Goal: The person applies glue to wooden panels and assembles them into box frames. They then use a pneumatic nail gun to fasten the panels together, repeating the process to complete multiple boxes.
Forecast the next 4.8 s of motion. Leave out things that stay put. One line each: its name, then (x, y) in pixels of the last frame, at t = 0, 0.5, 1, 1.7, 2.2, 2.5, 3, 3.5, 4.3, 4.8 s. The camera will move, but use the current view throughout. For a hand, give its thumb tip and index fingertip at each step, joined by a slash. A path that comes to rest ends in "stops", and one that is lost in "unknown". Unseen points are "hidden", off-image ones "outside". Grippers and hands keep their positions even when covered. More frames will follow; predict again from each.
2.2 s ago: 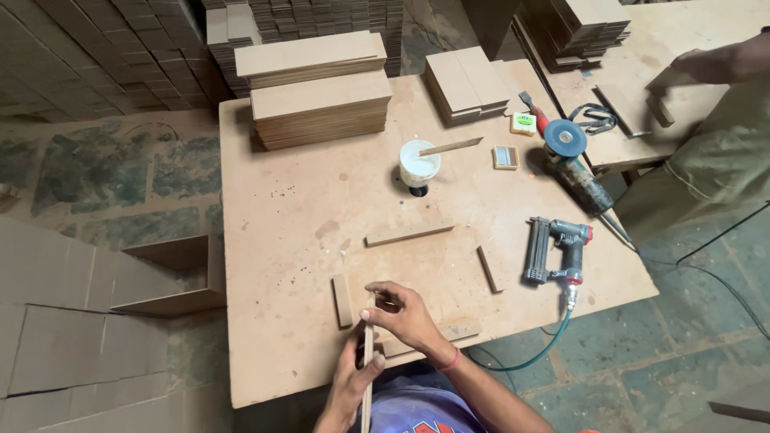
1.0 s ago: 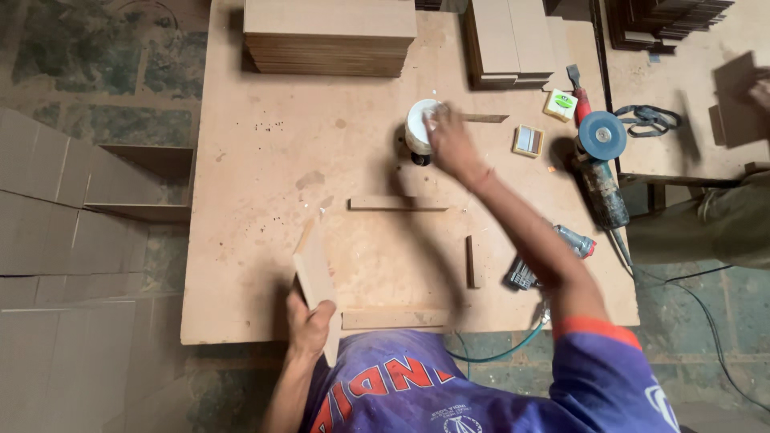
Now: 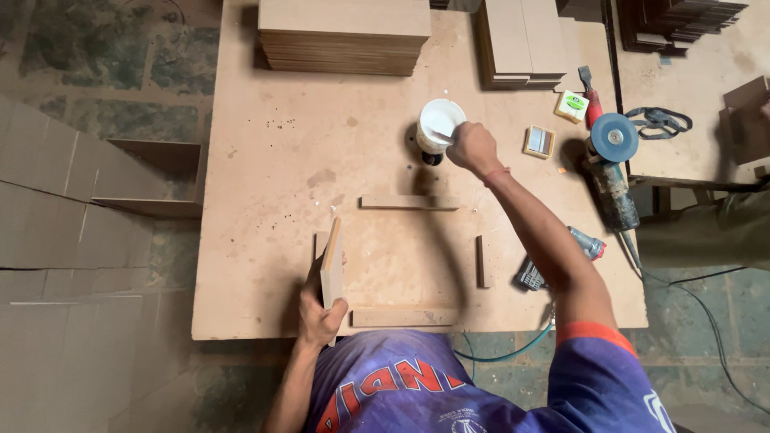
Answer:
wooden glue stick: (450, 138) (314, 260) (287, 315) (287, 300) (281, 259) (272, 299) (290, 330) (286, 281) (290, 264) (371, 205)
short MDF panel: (334, 274) (339, 265) (332, 273) (290, 278) (289, 285) (244, 271) (247, 276) (250, 272) (328, 239) (348, 258)
short MDF panel: (330, 274) (333, 265) (326, 274) (290, 278) (289, 285) (244, 271) (247, 276) (250, 272) (328, 239) (348, 258)
left hand: (337, 298)/(338, 257) (340, 292)/(343, 252) (335, 303)/(337, 253) (290, 302)/(306, 251) (291, 307)/(301, 257) (249, 291)/(248, 240) (222, 286)/(224, 238) (229, 284)/(234, 229) (360, 261)/(297, 232) (334, 273)/(345, 261)
right hand: (455, 142)/(459, 144) (385, 247)/(378, 241) (370, 291)/(359, 273) (389, 286)/(368, 265) (414, 245)/(386, 227) (368, 287)/(359, 261) (372, 330)/(342, 310) (382, 284)/(366, 261) (342, 250)/(381, 213) (410, 209)/(406, 194)

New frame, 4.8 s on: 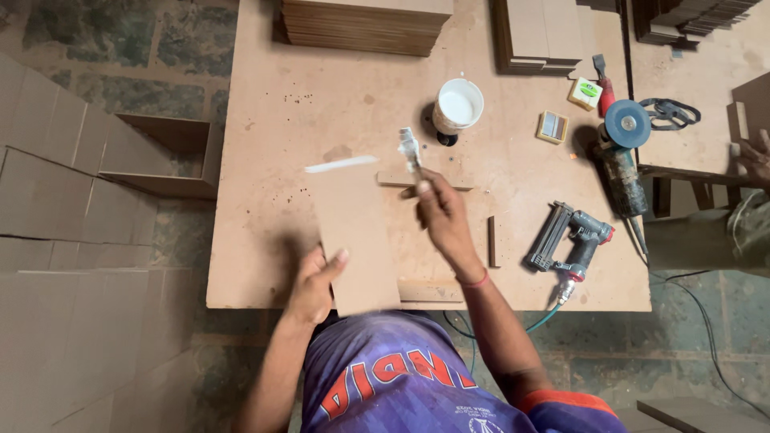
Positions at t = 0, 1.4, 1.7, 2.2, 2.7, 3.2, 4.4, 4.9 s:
wooden glue stick: (417, 172) (395, 234) (388, 256) (406, 217) (427, 212) (486, 102) (484, 118) (484, 118)
short MDF panel: (355, 238) (308, 216) (310, 218) (305, 218) (279, 217) (301, 236) (492, 250) (490, 253)
short MDF panel: (355, 238) (308, 216) (310, 218) (306, 218) (280, 217) (294, 247) (294, 235) (306, 248)
left hand: (341, 253)/(351, 240) (304, 224)/(309, 210) (306, 224)/(311, 211) (299, 227)/(304, 211) (284, 233)/(281, 219) (315, 266)/(309, 253) (274, 263)/(306, 214) (307, 267)/(301, 247)
right hand: (420, 188)/(416, 172) (401, 241)/(394, 224) (392, 267)/(384, 249) (407, 230)/(404, 211) (441, 233)/(428, 215) (458, 107)/(459, 102) (489, 248)/(500, 251) (484, 247)/(506, 246)

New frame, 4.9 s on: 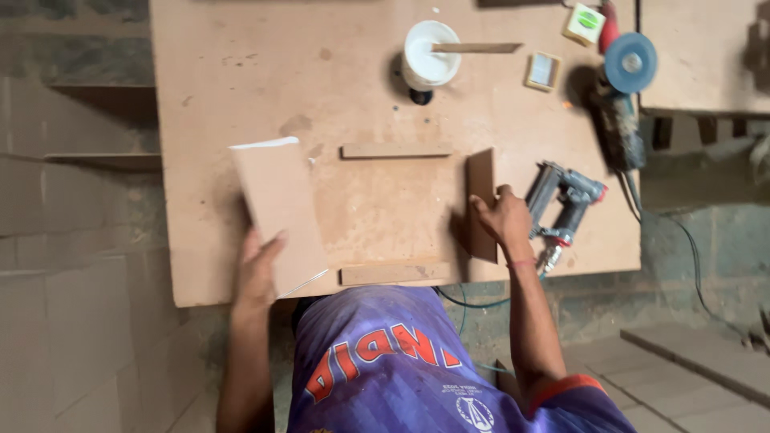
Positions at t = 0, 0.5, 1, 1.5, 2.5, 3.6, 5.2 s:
short MDF panel: (482, 206) (467, 212) (467, 212) (467, 212) (467, 212) (479, 202) (505, 238)
short MDF panel: (280, 216) (304, 223) (315, 230) (309, 219) (299, 213) (300, 204) (315, 237)
long MDF panel: hidden hidden outside (291, 35) (392, 156) (399, 174) (399, 174)
left hand: (283, 237)/(276, 215) (308, 229)/(292, 209) (312, 241)/(297, 217) (313, 206)/(287, 184) (299, 188)/(289, 143) (300, 186)/(293, 136) (242, 198)/(226, 186)
right hand: (476, 198)/(500, 195) (406, 87)/(429, 54) outside (332, 43)/(333, 33) (404, 160)/(396, 150) (479, 181)/(481, 141) outside

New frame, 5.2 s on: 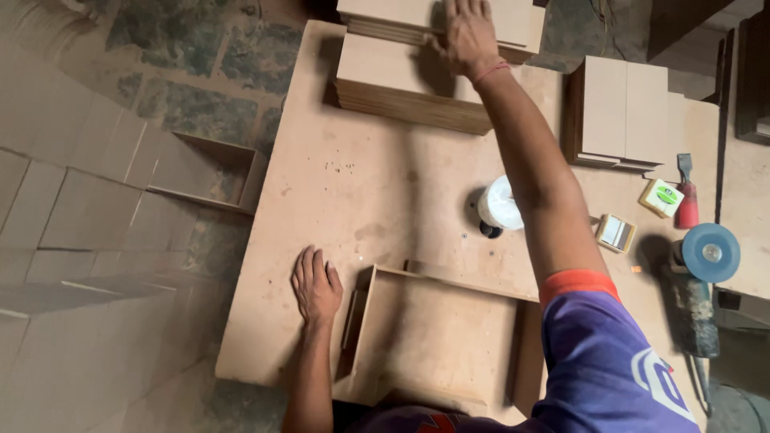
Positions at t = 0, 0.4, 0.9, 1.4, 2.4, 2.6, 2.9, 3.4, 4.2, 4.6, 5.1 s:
short MDF panel: (363, 327) (363, 327) (363, 327) (363, 327) (386, 318) (385, 318) (388, 316) (398, 320) (408, 357) stops
long MDF panel: (433, 14) (442, 61) (587, 376) (473, 420) (474, 410) (472, 411) (477, 413) (483, 415) (464, 413) (454, 415) (457, 420)
left hand: (329, 264)/(318, 249) (336, 256)/(324, 242) (365, 258)/(358, 240) (403, 342)/(415, 331) (380, 408)/(395, 380) (378, 396)/(391, 380) (378, 397)/(393, 381) (384, 395)/(397, 382) outside/(566, 424) outside/(558, 415) outside/(559, 402)
right hand: (423, 32)/outside (459, 75)/(465, 65) (572, 383)/(590, 369) (478, 428)/(499, 414) (476, 410)/(494, 407) (473, 410)/(493, 410) (473, 408)/(495, 413) (473, 398)/(509, 416) (547, 432)/(552, 426) (538, 425)/(538, 416) (538, 424)/(538, 415)

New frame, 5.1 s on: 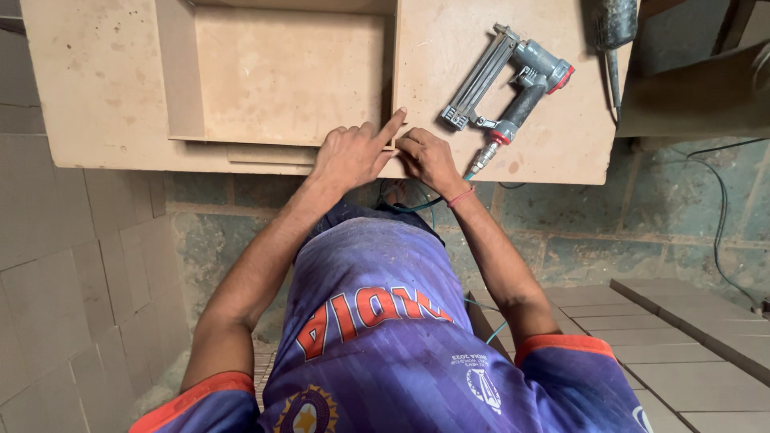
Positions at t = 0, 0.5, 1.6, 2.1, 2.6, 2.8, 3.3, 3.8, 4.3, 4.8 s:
pneumatic nail gun: (511, 81) (511, 81) (498, 105) (447, 163) (444, 165) (444, 164) (445, 163) (446, 163) (449, 167) (454, 160)
left hand: (391, 156)/(401, 110) (393, 157)/(405, 110) (385, 151)/(399, 107) (388, 151)/(399, 107) (390, 150)/(403, 106) (389, 150)/(402, 106) (393, 145)/(401, 104) (393, 142)/(404, 101) (383, 141)/(400, 107) (379, 143)/(393, 108)
right hand: (400, 155)/(397, 144) (403, 152)/(399, 141) (498, 117)/(507, 108) (454, 176)/(445, 170) (451, 176)/(442, 171) (450, 175)/(442, 169) (452, 179)/(444, 170) (454, 180)/(446, 169) (457, 186)/(449, 173) (465, 170)/(454, 157)

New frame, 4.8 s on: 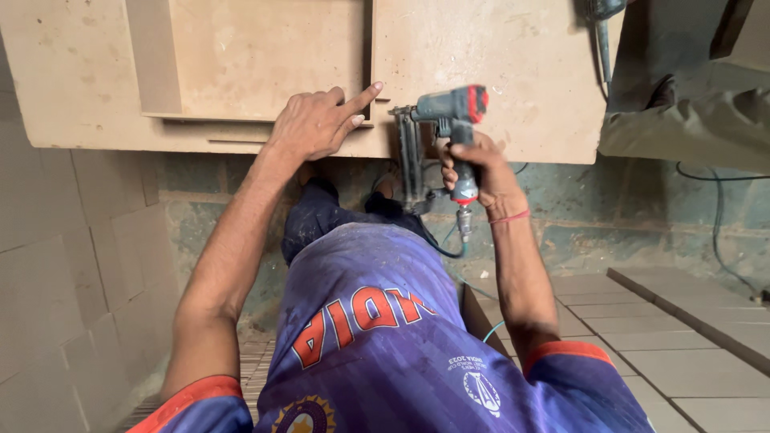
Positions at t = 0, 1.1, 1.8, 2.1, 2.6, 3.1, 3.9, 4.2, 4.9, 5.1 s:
short MDF panel: (369, 42) (369, 42) (369, 42) (369, 42) (369, 42) (369, 42) (442, 19) (449, 20) (450, 26) (450, 27)
long MDF panel: (259, 118) (287, 133) stops
pneumatic nail gun: (440, 138) (412, 181) (413, 182) (414, 182) (419, 184) (480, 125) (473, 72) (472, 78) (467, 86) (467, 87)
left hand: (363, 119)/(378, 81) (385, 170)/(380, 170) (384, 175)/(377, 175) (383, 176)/(376, 173) (376, 173)/(375, 169) (370, 82)/(349, 47) (422, 28)/(408, 14) (426, 41)/(415, 22) (430, 45)/(418, 29) (429, 42)/(419, 31)
right hand: (452, 150)/(440, 137) (412, 220)/(406, 174) (416, 234)/(407, 177) (416, 237)/(405, 177) (427, 233)/(419, 169) (479, 139)/(489, 125) (473, 68)/(477, 77) (471, 78)/(473, 81) (468, 88)/(470, 90) (467, 88)/(469, 90)

